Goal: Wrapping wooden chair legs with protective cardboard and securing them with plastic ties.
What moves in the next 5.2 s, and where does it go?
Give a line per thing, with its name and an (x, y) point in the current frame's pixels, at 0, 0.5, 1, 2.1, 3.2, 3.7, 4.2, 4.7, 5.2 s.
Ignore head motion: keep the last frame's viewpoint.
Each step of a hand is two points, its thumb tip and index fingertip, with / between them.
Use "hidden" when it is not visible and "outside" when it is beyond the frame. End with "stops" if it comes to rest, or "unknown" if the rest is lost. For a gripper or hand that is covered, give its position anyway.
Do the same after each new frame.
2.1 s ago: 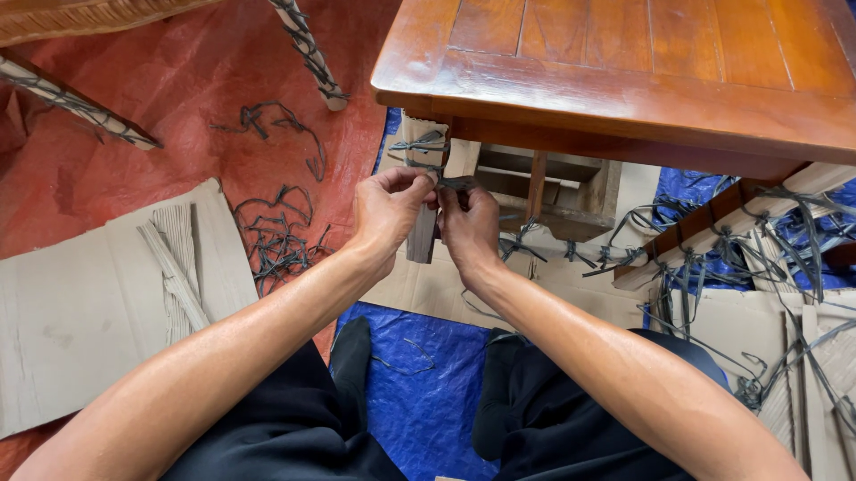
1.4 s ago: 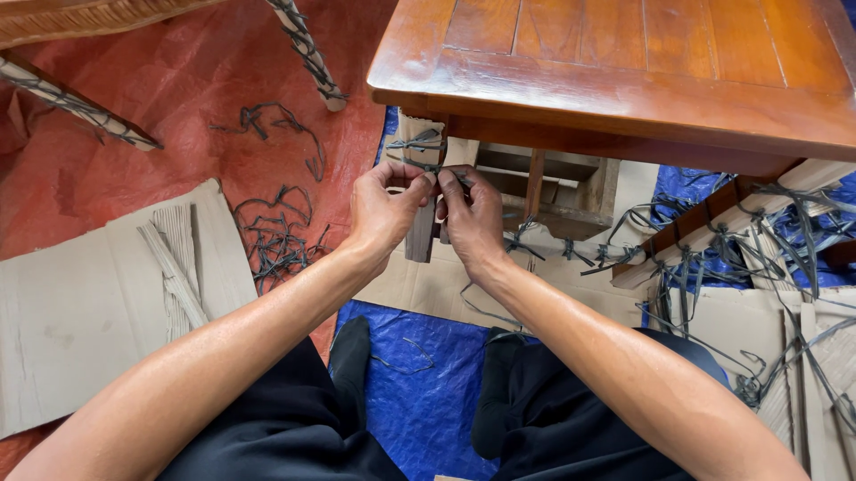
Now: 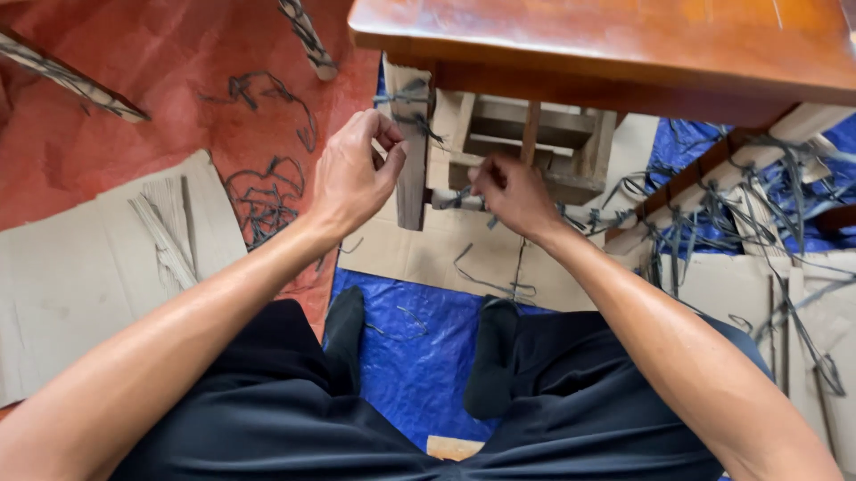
dark grey plastic tie: (481, 281) (481, 281) (483, 300) (441, 116) (399, 196) (403, 198) (409, 201) (411, 208) (409, 189)
left hand: (403, 147)/(393, 141) (453, 285)/(442, 267) (378, 185)/(375, 184) (425, 112)/(442, 111) (388, 198)/(393, 196) (425, 224)/(425, 212) (439, 225)/(440, 215) (437, 221)/(437, 205) (415, 189)/(416, 172)
right hand: (474, 172)/(479, 184) (501, 298)/(499, 286) (486, 310)/(491, 307) (472, 144)/(466, 145) (430, 210)/(437, 204) (435, 193)/(442, 177) (438, 191)/(434, 173) (437, 207)/(421, 182) (428, 195)/(427, 185)

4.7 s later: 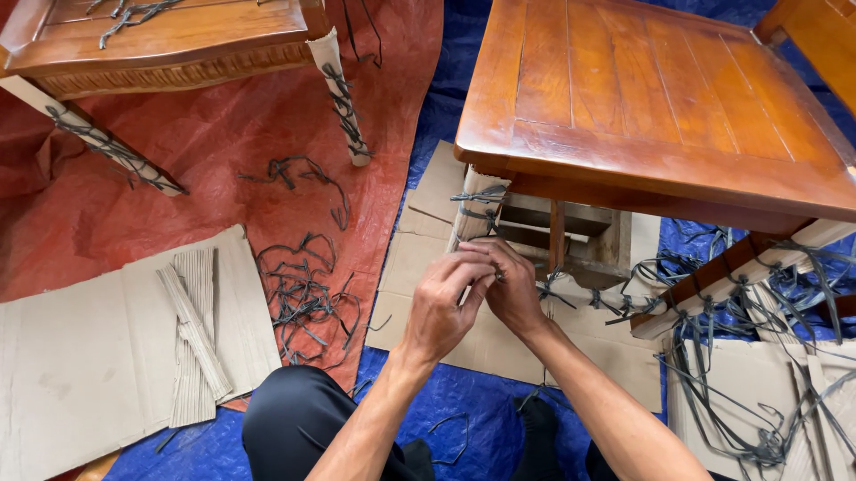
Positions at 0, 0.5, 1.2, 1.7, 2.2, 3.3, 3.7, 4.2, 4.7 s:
dark grey plastic tie: (487, 267) (474, 251) (472, 252) (476, 248) (478, 240) (482, 238) (469, 232) (469, 235) (477, 236)
left hand: (487, 279)/(490, 266) (458, 250)/(461, 235) (462, 246)/(458, 246) (468, 236)/(470, 241) (466, 231)/(473, 237) (479, 232)/(467, 231) (457, 231)/(442, 229) (450, 231)/(434, 225) (462, 237)/(447, 226)
right hand: (477, 266)/(467, 244) (472, 256)/(471, 247) (475, 259)/(472, 246) (478, 261)/(473, 246) (483, 243)/(479, 233) (484, 252)/(492, 245) (494, 243)/(500, 242) stops

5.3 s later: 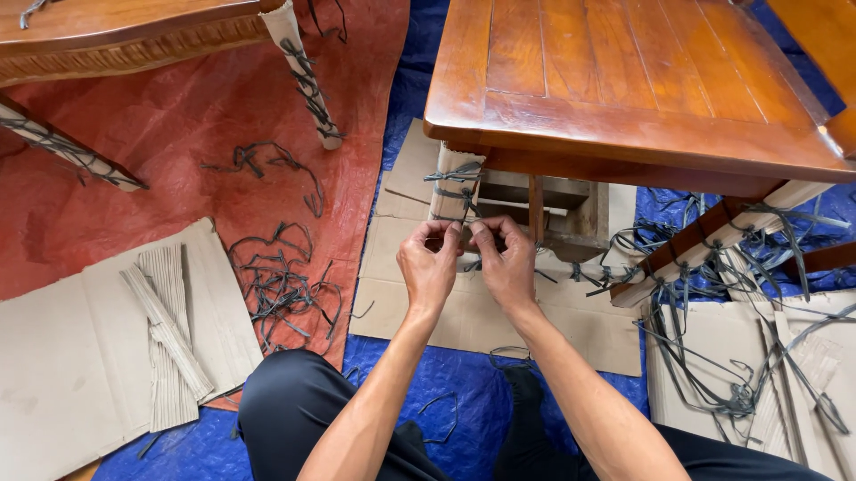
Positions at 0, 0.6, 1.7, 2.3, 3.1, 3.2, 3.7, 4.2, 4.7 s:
dark grey plastic tie: (508, 353) (508, 353) (508, 353) (508, 353) (508, 353) (508, 353) (508, 353) (508, 353) (497, 332)
left hand: (456, 222)/(455, 227) (457, 224)/(461, 230) (454, 225)/(448, 225) (456, 230)/(452, 218) (450, 222)/(446, 220) (447, 221)/(443, 220) (437, 216)/(434, 218) (411, 216)/(410, 215) (395, 217)/(391, 214)
right hand: (475, 225)/(474, 231) (462, 240)/(457, 244) (469, 231)/(463, 231) (468, 223)/(460, 229) (475, 218)/(469, 230) (477, 217)/(470, 230) (515, 275)/(507, 283) (508, 346)/(508, 340) (497, 328)/(497, 322)

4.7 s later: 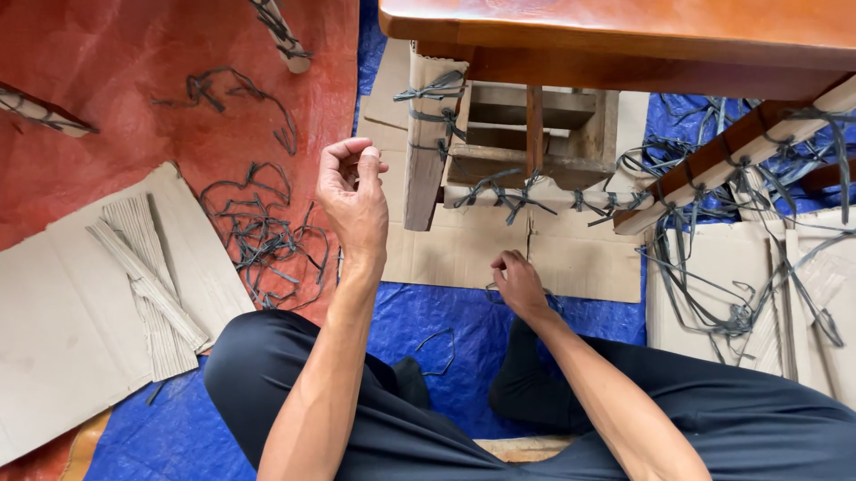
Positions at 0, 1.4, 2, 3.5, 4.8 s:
dark grey plastic tie: (498, 285) (435, 101) (425, 146) (441, 191) (467, 178)
left hand: (373, 152)/(369, 148) (422, 109)/(425, 110) (387, 155)/(382, 156) (444, 223)/(440, 216) (429, 179)/(434, 182)
right hand: (497, 274)/(497, 267) (457, 126)/(447, 105) (485, 194)/(478, 190) (443, 214)/(430, 189) (479, 180)/(477, 182)

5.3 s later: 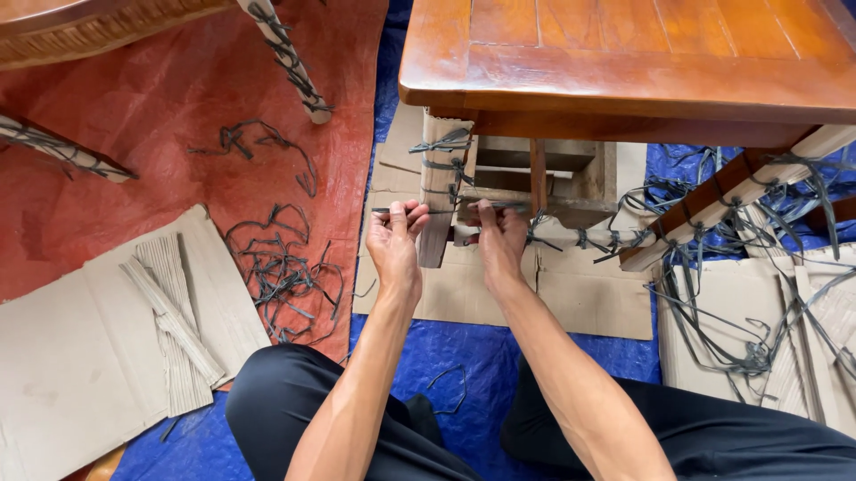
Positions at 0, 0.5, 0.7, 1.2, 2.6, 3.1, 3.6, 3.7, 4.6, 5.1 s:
left hand: (394, 203)/(402, 206) (391, 200)/(401, 205) (387, 199)/(397, 202) (387, 200)/(395, 206) (437, 219)/(444, 220) (434, 220)/(432, 218) (433, 222)/(430, 217) (434, 222)/(431, 217) (441, 222)/(438, 215) (431, 217)/(426, 214)
right hand: (482, 200)/(477, 204) (457, 209)/(468, 206) (502, 215)/(516, 207) (451, 212)/(454, 218) (451, 234)/(443, 239) (452, 233)/(445, 241) (450, 223)/(446, 230) (448, 224)/(443, 227) (453, 212)/(445, 225) (462, 207)/(457, 219)

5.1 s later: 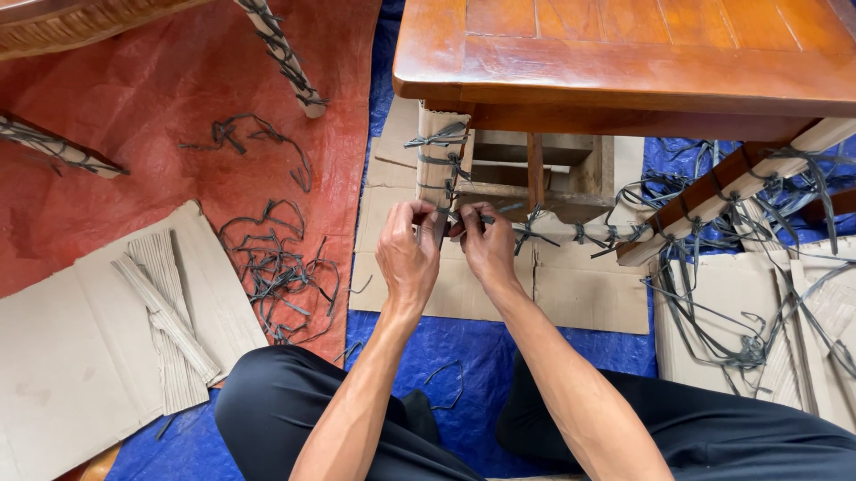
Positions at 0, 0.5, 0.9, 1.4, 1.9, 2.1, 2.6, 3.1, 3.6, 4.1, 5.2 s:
dark grey plastic tie: hidden hidden hidden hidden hidden (252, 369) (252, 369) (281, 347) (496, 327) (567, 247) (464, 208)
left hand: (433, 212)/(427, 209) (430, 211)/(426, 208) (427, 217)/(417, 208) (414, 270)/(405, 267) (461, 325)/(459, 309) (362, 328)/(366, 322) (301, 312)/(280, 312) (306, 305)/(296, 290) (486, 275)/(497, 289) (400, 192)/(405, 191) (423, 207)/(418, 212)
right hand: (464, 203)/(458, 215) (492, 252)/(493, 246) (518, 334)/(522, 323) (515, 342)/(533, 322) (522, 343)/(542, 324) (527, 348)/(544, 328) (533, 356)/(541, 347) (523, 350)/(536, 329) (511, 277)/(506, 232) (566, 187)/(555, 189) (495, 257)/(488, 258)

